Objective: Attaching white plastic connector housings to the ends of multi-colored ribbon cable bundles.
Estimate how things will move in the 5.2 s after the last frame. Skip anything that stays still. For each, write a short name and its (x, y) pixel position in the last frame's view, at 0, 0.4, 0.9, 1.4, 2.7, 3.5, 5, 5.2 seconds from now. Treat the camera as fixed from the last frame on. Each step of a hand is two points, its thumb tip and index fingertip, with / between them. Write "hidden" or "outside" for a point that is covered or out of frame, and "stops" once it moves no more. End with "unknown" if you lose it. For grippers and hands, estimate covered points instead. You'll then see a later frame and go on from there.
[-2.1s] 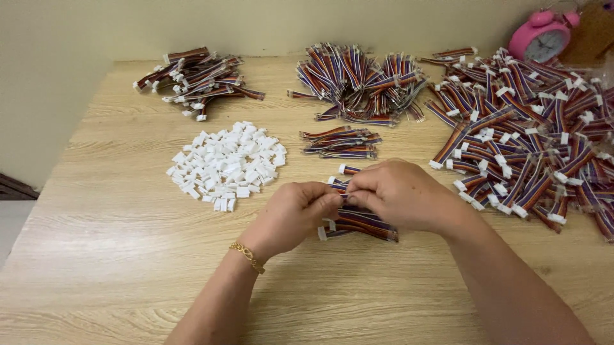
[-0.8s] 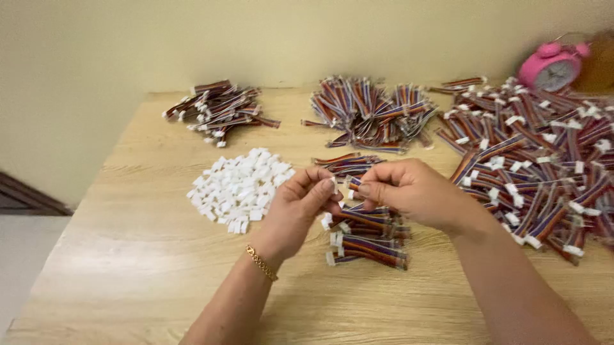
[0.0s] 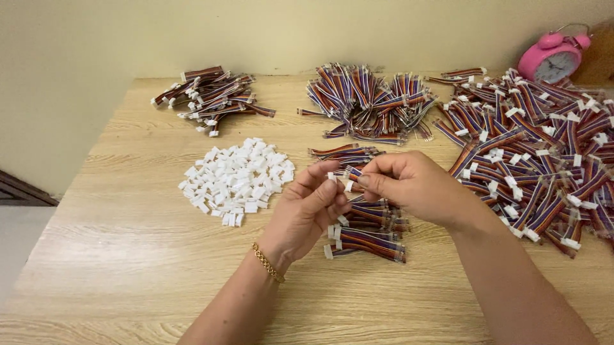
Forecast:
multi-colored ribbon cable: (359, 176) (359, 179) (356, 187) stops
white plastic connector housing: (332, 177) (327, 176) (337, 184) (342, 187) stops
left hand: (332, 180)/(336, 162) (332, 180)/(330, 168) (330, 184)/(334, 171) (333, 189)/(342, 174) (336, 189)/(341, 175) (339, 189)/(342, 174) (340, 190)/(345, 182) (342, 191)/(347, 183)
right hand: (364, 180)/(361, 193) (364, 184)/(363, 199) (361, 191)/(365, 206) (365, 198)/(372, 211) (370, 194)/(373, 207) (368, 188)/(366, 203) stops

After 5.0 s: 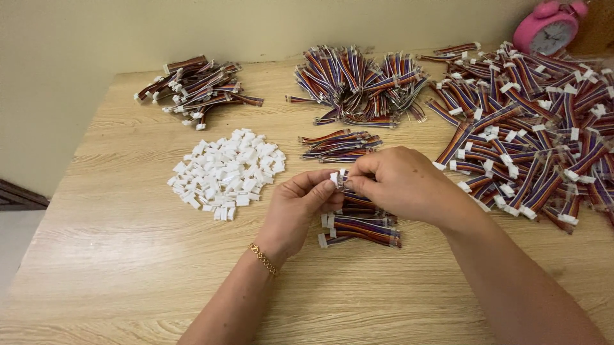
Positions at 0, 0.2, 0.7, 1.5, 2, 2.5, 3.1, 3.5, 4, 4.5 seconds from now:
right hand: (355, 184)/(360, 197) (356, 184)/(359, 194) (358, 185)/(361, 199) (360, 183)/(360, 194) (359, 182)/(359, 193) (357, 180)/(362, 193) (353, 176)/(355, 184) (356, 173)/(358, 188) (356, 182)/(360, 189) (361, 179)/(365, 195)

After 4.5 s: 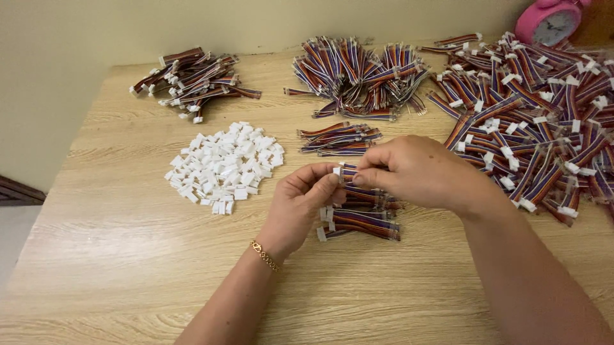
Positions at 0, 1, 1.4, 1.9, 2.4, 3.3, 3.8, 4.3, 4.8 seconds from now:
multi-colored ribbon cable: (353, 173) (354, 178) (351, 175) (347, 173) (345, 174) (366, 191) stops
white plastic connector housing: (338, 172) (343, 178) (339, 175) (337, 173) (334, 173) (334, 199) stops
multi-colored ribbon cable: hidden hidden hidden hidden hidden (345, 135) (347, 128) (359, 136) (358, 141)
left hand: (333, 178)/(340, 171) (339, 182)/(343, 173) (334, 179)/(340, 172) (331, 176)/(337, 168) (331, 176)/(336, 170) (326, 176)/(325, 165) (335, 162)/(339, 151) (345, 157)/(346, 154) (334, 150)/(339, 145)
right hand: (362, 172)/(366, 188) (361, 175)/(362, 186) (357, 178)/(355, 186) (359, 173)/(358, 189) (352, 175)/(358, 187) (367, 144)/(378, 135) (357, 108)/(365, 103) (385, 127)/(389, 113) (372, 154)/(389, 146)

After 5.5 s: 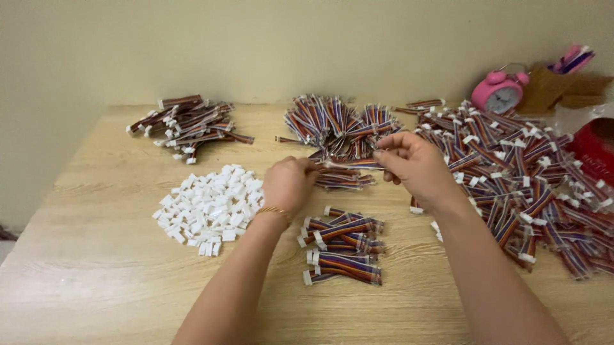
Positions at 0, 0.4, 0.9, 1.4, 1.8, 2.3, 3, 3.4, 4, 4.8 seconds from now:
multi-colored ribbon cable: (347, 165) (356, 178) (331, 187) (322, 184) (319, 187) (318, 187) (324, 182) (324, 181) (323, 187) (321, 190)
left hand: (315, 175)/(316, 171) (341, 196)/(352, 192) (329, 183)/(341, 187) (334, 187)/(341, 193) (329, 185)/(336, 195) (325, 183)/(328, 200) (329, 184)/(330, 193) (325, 186)/(329, 195) (323, 182)/(328, 195) (333, 187)/(334, 205)
right hand: (375, 158)/(381, 145) (372, 167)/(370, 158) (351, 191)/(342, 172) (347, 196)/(339, 204) (342, 193)/(329, 193) (338, 192)/(327, 191) (352, 189)/(343, 190) (354, 188)/(345, 190) (349, 196)/(338, 195) (346, 198)/(337, 198)

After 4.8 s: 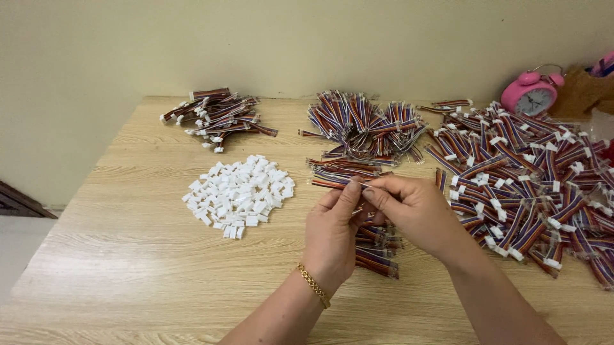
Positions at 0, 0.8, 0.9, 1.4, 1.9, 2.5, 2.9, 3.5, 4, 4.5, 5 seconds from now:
multi-colored ribbon cable: (343, 183) (343, 181) (342, 180) (350, 188) (352, 188) (352, 187) (350, 182) (357, 180) (355, 186) (352, 194) (352, 200)
left hand: (357, 181)/(357, 198) (333, 169)/(336, 178) (327, 167)/(330, 174) (346, 176)/(348, 175) (346, 178)/(346, 173) (345, 180)/(350, 177) (342, 176)/(342, 173) (347, 174)/(357, 174) (347, 177)/(352, 179) (284, 161)/(284, 156) (286, 199)/(287, 196)
right hand: (369, 193)/(359, 192) (369, 195)/(358, 195) (369, 195)/(357, 196) (355, 184)/(348, 182) (356, 188)/(347, 191) (355, 191)/(345, 193) (355, 195)/(347, 195) (361, 189)/(355, 195) (359, 194)/(351, 199) (353, 194)/(351, 201) (352, 199)/(352, 207)

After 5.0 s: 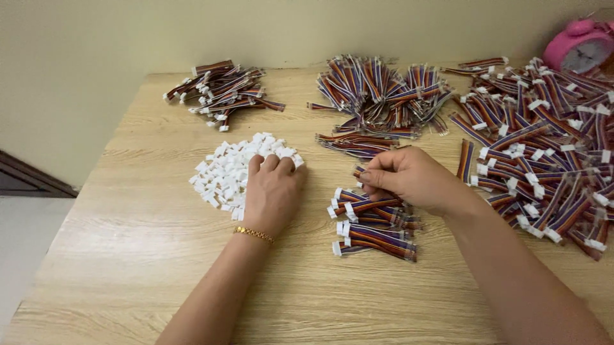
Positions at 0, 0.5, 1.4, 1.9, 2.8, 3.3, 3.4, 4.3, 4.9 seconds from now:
white plastic connector housing: hidden hidden (341, 178) (352, 189) (340, 177) (341, 179) (342, 179) (346, 183) (347, 184)
left hand: (299, 176)/(300, 173) (321, 169)/(319, 149) (342, 184)/(342, 164) (348, 193)/(353, 174) (335, 179)/(340, 162) (335, 179)/(342, 164) (336, 180)/(343, 164) (340, 184)/(346, 169) (342, 185)/(347, 169)
right hand: (365, 175)/(365, 183) (364, 178)/(365, 184) (362, 178)/(361, 186) (358, 174)/(356, 180) (364, 186)/(362, 193) (366, 188)/(365, 196) (366, 189)/(365, 196) (369, 192)/(369, 198) (369, 192)/(368, 201)

